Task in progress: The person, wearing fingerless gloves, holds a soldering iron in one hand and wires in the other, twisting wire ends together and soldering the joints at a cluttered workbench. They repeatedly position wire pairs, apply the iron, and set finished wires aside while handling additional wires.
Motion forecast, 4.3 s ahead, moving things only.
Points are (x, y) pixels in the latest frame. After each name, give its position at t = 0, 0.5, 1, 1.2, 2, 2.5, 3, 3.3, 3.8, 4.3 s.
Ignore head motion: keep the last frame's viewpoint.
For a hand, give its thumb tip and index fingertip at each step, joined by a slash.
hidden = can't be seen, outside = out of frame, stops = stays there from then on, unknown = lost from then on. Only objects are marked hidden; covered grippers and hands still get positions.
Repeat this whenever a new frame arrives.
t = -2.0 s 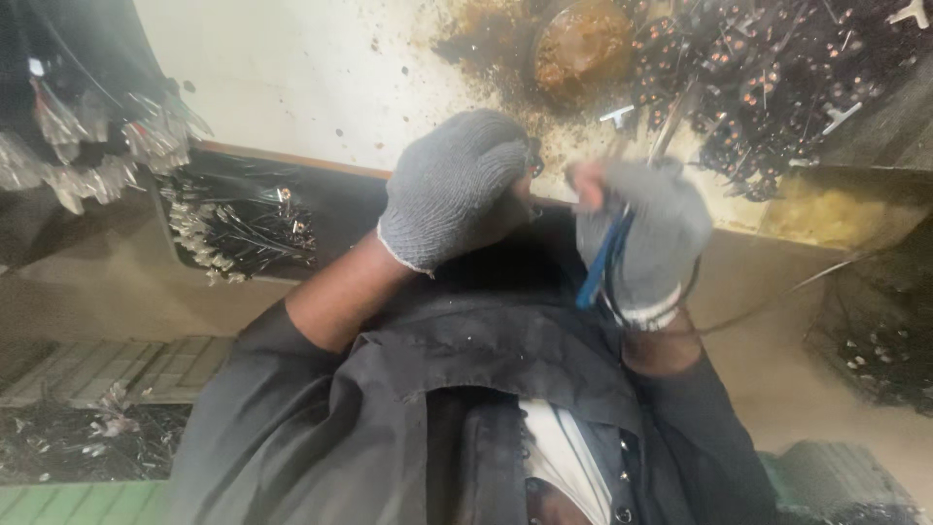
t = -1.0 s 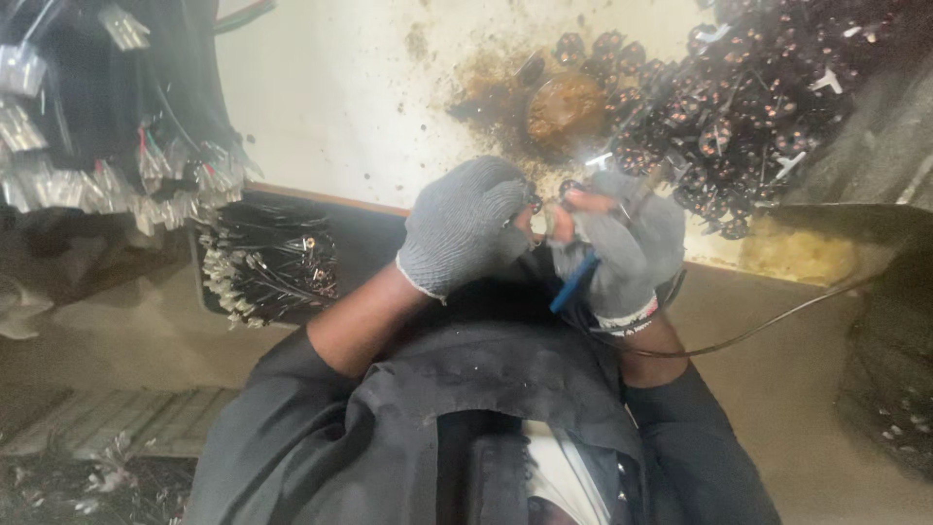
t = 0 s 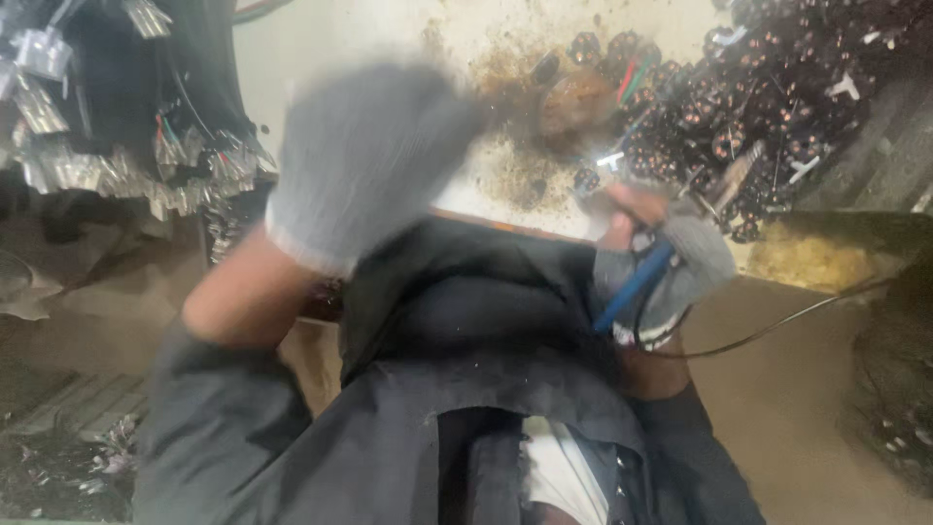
blue-handled soldering iron: (671, 245) (602, 224) (608, 219) (606, 220) (639, 230) (666, 259) (662, 260) (659, 264) (659, 246) (668, 252)
black cable with red and green leads: hidden hidden hidden hidden (454, 125) (512, 252) (526, 247) (523, 268) (517, 273) (519, 263)
black cable with red and green leads: hidden hidden hidden hidden (277, 105) (335, 201) stops
right hand: (610, 204)/(611, 185) (583, 199)/(590, 185) (573, 192)/(583, 188) (577, 195)/(579, 194) (579, 198)/(602, 181) (577, 247)/(579, 241) (582, 247)/(582, 237) (577, 259)/(580, 251) (577, 260)/(583, 258) (575, 257)/(588, 251)

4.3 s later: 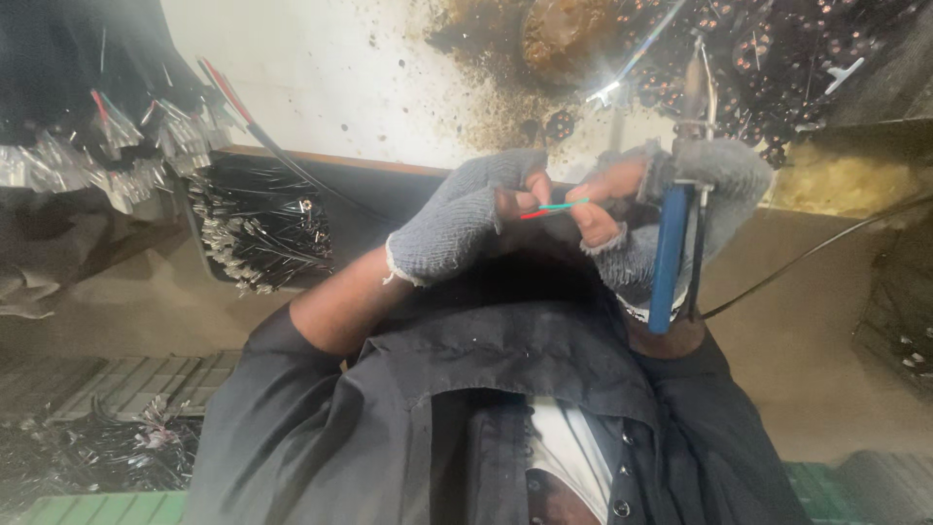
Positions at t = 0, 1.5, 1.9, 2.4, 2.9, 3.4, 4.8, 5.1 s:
blue-handled soldering iron: (679, 187) (700, 163) (699, 161) (690, 167) (689, 167) (687, 165) (683, 173) (721, 183)
black cable with red and green leads: (513, 216) (426, 80) (438, 88) (443, 103) (494, 139) (517, 179) (562, 235) (566, 223)
black cable with red and green leads: (303, 174) (283, 164) (284, 167) (283, 168) (286, 167) (290, 169) (309, 190) (317, 192)
left hand: (527, 203)/(532, 210) (442, 110)/(446, 79) (462, 135)/(456, 94) (458, 144)/(473, 122) (493, 180)/(503, 155) (507, 217)/(520, 218) (507, 266)/(543, 252) (510, 235)/(557, 233)
right hand: (575, 203)/(588, 195) (610, 150)/(625, 140) (610, 151)/(615, 150) (606, 153)/(609, 155) (604, 160)/(602, 166) (603, 152)/(603, 151) (601, 156)/(601, 157) (636, 192)/(629, 159)

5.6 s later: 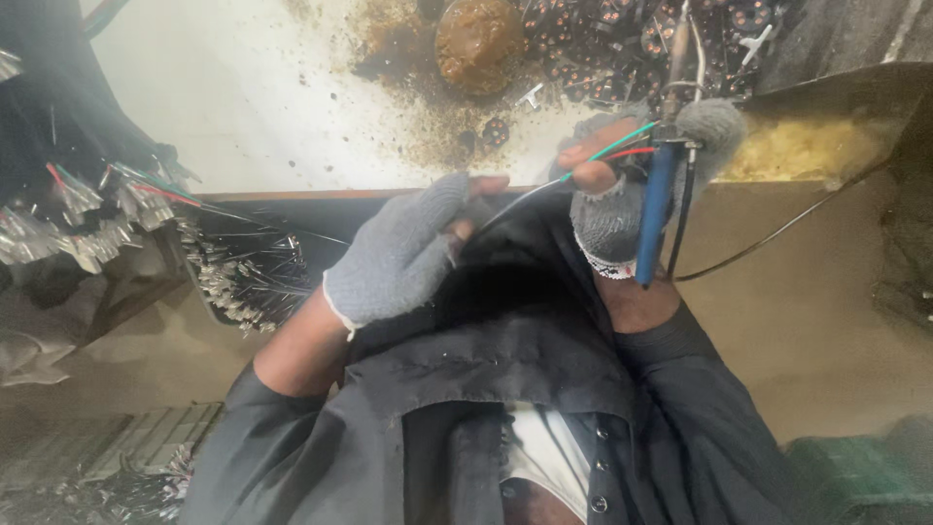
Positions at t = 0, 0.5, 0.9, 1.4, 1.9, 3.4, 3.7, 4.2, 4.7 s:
blue-handled soldering iron: (665, 150) (647, 149) (642, 155) (646, 157) (648, 152) (647, 158) stops
black cable with red and green leads: (503, 213) (523, 179) (514, 176) (511, 175) (516, 176) (512, 174) (511, 176) (509, 209) (490, 187)
left hand: (476, 232)/(503, 182) (531, 187)/(530, 170) (520, 179)/(518, 163) (512, 162)/(519, 159) (526, 174)/(514, 167) (519, 163)/(515, 161) (513, 164)/(515, 168) (520, 194)/(508, 213) (514, 196)/(511, 176)
right hand: (575, 165)/(584, 157) (545, 166)/(555, 158) (542, 167)/(551, 157) (542, 175)/(563, 166) (544, 175)/(564, 167) (548, 189)/(566, 180) (556, 202)/(563, 182) (546, 184)/(561, 176) (539, 177)/(553, 174)

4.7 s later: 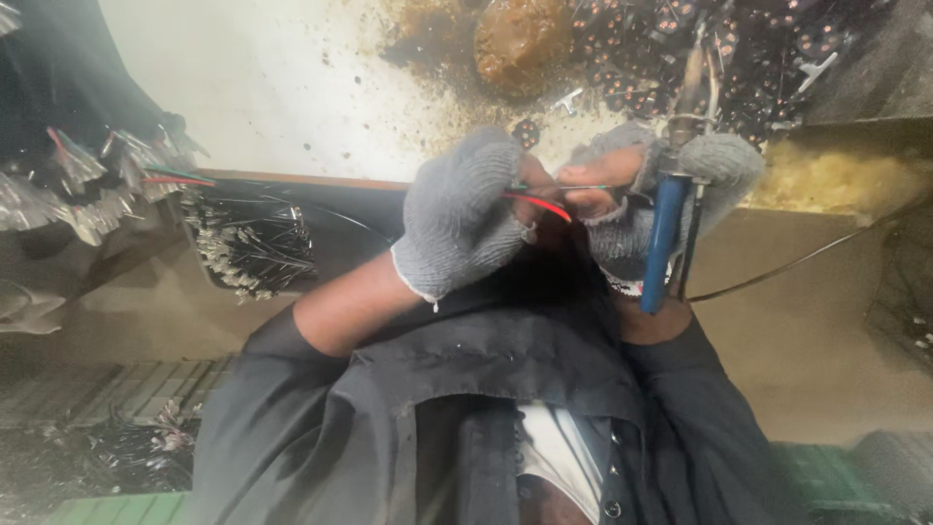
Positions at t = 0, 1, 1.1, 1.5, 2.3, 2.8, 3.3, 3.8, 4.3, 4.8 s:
blue-handled soldering iron: (675, 178) (652, 177) (656, 173) (664, 180) (624, 171) (575, 186) (586, 182) (593, 228) stops
black cable with red and green leads: (513, 193) (507, 187) (497, 182) (506, 186) (433, 110) (450, 104) (442, 114) (500, 170) (502, 181) (505, 181)
small round black contact disc: (525, 133) (525, 133) (525, 133) (525, 133) (525, 133) (517, 140) (520, 152) stops
left hand: (537, 204)/(538, 185) (524, 201)/(530, 179) (525, 198)/(533, 175) (533, 199)/(546, 179) (461, 113)/(450, 105) (477, 104)/(463, 97) (480, 107)/(459, 105) (500, 179)/(492, 156) (500, 191)/(495, 166) (501, 201)/(496, 165)
right hand: (565, 187)/(580, 183) (582, 175)/(588, 170) (574, 174)/(581, 168) (571, 179)/(581, 172) (554, 146)/(566, 144) (531, 156)/(532, 142) (507, 195)/(549, 166) (556, 238)/(580, 202) stops

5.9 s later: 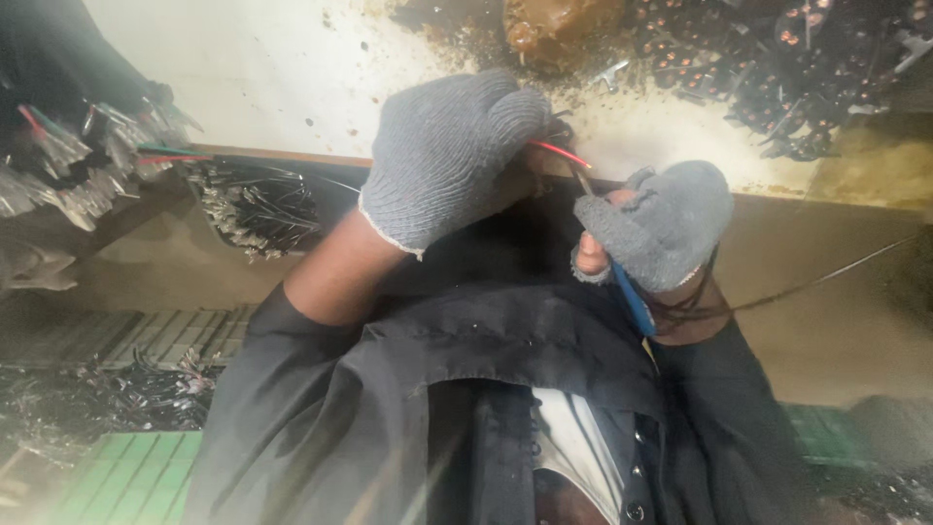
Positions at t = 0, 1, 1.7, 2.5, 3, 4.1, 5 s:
blue-handled soldering iron: (606, 236) (623, 235) (614, 233) (703, 150) (674, 159) (684, 178) (676, 182)
black cable with red and green leads: (536, 143) (546, 147) (555, 145) (552, 138) (554, 142) (552, 166) (529, 171)
left hand: (538, 171)/(542, 132) (541, 150)/(534, 132) (544, 145)/(530, 130) (542, 133)/(535, 120) (571, 148)/(531, 129) (534, 184)/(540, 146) (541, 189)/(538, 166)
right hand: (589, 216)/(598, 209) (590, 227)/(599, 199) (585, 223)/(594, 203) (602, 152)/(609, 135) (582, 153)/(593, 132) (572, 172)/(587, 172) (565, 199)/(584, 186)

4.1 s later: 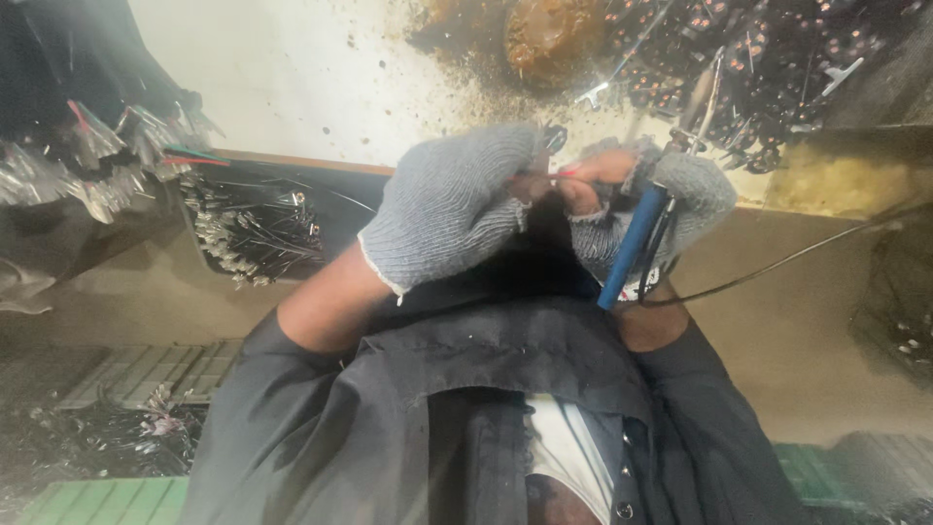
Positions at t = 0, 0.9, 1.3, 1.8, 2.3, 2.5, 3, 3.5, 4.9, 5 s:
black cable with red and green leads: (542, 176) (522, 182) (536, 192) (534, 192) (531, 192) (535, 198) (445, 31) (448, 34) (477, 189) (480, 189)
small round black contact disc: (554, 139) (551, 145) (548, 138) (541, 134) (542, 134) (536, 138) outside hidden (531, 152) (536, 156)
left hand: (527, 192)/(532, 157) (532, 199)/(529, 178) (533, 202)/(526, 184) (545, 207)/(524, 166) (539, 204)/(522, 182) (544, 203)/(521, 199) (490, 28)/(474, 44) (499, 34)/(483, 42) (521, 220)/(501, 200) (529, 217)/(509, 201)
right hand: (560, 182)/(573, 185) (555, 204)/(571, 194) (559, 197)/(574, 189) (551, 199)/(565, 193) (551, 197)/(564, 193) (551, 198)/(563, 196) (566, 145)/(576, 147) (565, 152)/(576, 150) (570, 159)/(584, 158) (572, 170)/(587, 158)

